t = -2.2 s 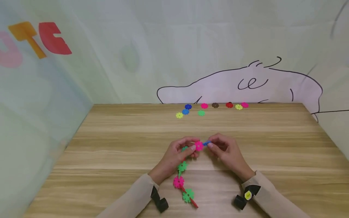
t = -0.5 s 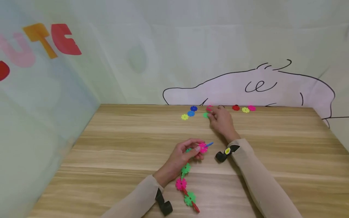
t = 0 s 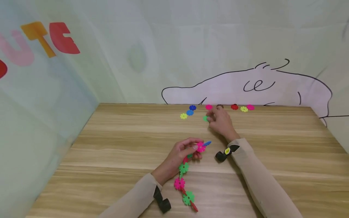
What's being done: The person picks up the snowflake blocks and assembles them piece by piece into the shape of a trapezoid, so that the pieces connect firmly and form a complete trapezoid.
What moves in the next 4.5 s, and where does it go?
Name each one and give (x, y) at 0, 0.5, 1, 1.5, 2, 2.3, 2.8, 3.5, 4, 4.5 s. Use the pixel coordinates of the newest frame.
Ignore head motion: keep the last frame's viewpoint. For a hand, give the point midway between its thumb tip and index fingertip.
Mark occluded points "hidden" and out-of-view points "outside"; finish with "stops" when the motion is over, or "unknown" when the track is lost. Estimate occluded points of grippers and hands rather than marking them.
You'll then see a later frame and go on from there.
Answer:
chain of snowflake blocks: (184, 168) (183, 170) (183, 170) (183, 169) (184, 171) (185, 173) (185, 175) (172, 170) (176, 173) (179, 172)
light blue snowflake block: (207, 144) (207, 145) (208, 145) (207, 145) (209, 147) (210, 149) (207, 149) (189, 148) (185, 147) (184, 145)
green snowflake block: (206, 119) (206, 122) (211, 132) (215, 136) (215, 145) (214, 145) (210, 145) (193, 143) (187, 140) (185, 138)
yellow snowflake block: (183, 116) (183, 116) (183, 116) (183, 116) (183, 116) (183, 116) (183, 116) (183, 116) (188, 124) (191, 128)
left hand: (194, 143) (193, 144) (194, 144) (194, 144) (196, 148) (198, 150) (197, 150) (185, 142) (181, 140) (180, 137)
right hand: (202, 117) (202, 121) (203, 128) (208, 134) (208, 141) (206, 142) (201, 140) (181, 111) (184, 124) (184, 128)

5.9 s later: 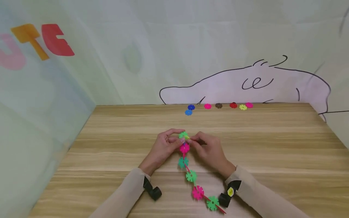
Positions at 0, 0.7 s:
chain of snowflake blocks: (187, 170) (179, 165)
right hand: (182, 140) (182, 113)

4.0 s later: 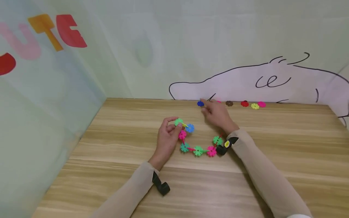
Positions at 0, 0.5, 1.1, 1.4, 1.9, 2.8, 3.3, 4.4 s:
chain of snowflake blocks: (191, 149) (192, 150) (196, 159) (196, 161) (199, 162) (200, 158) (201, 152) (199, 159)
green snowflake block: (178, 122) (179, 122) (185, 128) (185, 128) (187, 130) (186, 128) (183, 126) (182, 129)
yellow snowflake block: (184, 125) (185, 125) (192, 130) (192, 131) (194, 133) (193, 131) (190, 129) (189, 132)
light blue snowflake block: (190, 128) (190, 128) (197, 134) (197, 134) (199, 136) (197, 134) (195, 131) (195, 134)
dark blue snowflake block: (200, 104) (206, 115) (208, 138) (206, 137) (207, 136) (204, 136) (202, 131) (202, 137)
pink snowflake block: (219, 101) (219, 101) (219, 101) (219, 101) (219, 101) (219, 101) (217, 110) (209, 139)
left hand: (174, 121) (174, 121) (181, 126) (182, 128) (183, 130) (183, 127) (179, 124) (182, 126)
right hand: (194, 105) (200, 116) (200, 136) (198, 139) (198, 139) (208, 112) (212, 111) (202, 143)

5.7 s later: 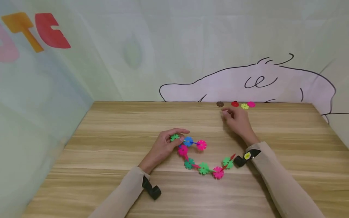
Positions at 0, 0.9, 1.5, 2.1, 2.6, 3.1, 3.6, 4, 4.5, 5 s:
pink snowflake block: (201, 145) (196, 141) stops
brown snowflake block: (220, 104) (215, 126) (206, 143) (204, 142) stops
red snowflake block: (234, 104) (234, 104) (234, 104) (234, 104) (234, 104) (234, 103) (216, 122) (211, 140) stops
right hand: (214, 112) (208, 125) (200, 145) (198, 144) (214, 115) (227, 103) (210, 119) (204, 138) (201, 136) (244, 104)

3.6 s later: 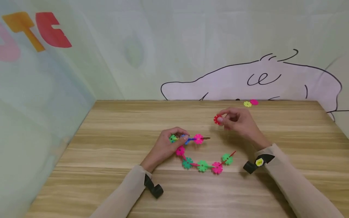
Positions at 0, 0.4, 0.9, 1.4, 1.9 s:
red snowflake block: (218, 120) (213, 138) stops
right hand: (212, 117) (206, 136) (203, 135) (247, 102) (246, 100)

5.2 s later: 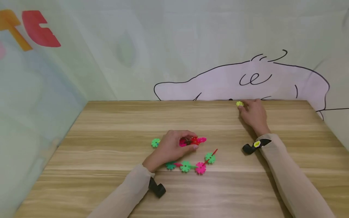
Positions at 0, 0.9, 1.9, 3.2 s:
chain of snowflake blocks: (179, 164) (178, 164) (179, 164) (178, 177)
pink snowflake block: (202, 140) (201, 139) (200, 139) (194, 135)
yellow snowflake block: (239, 104) (210, 134) (207, 137) (198, 130)
right hand: (233, 104) (204, 138) (201, 140) (201, 151)

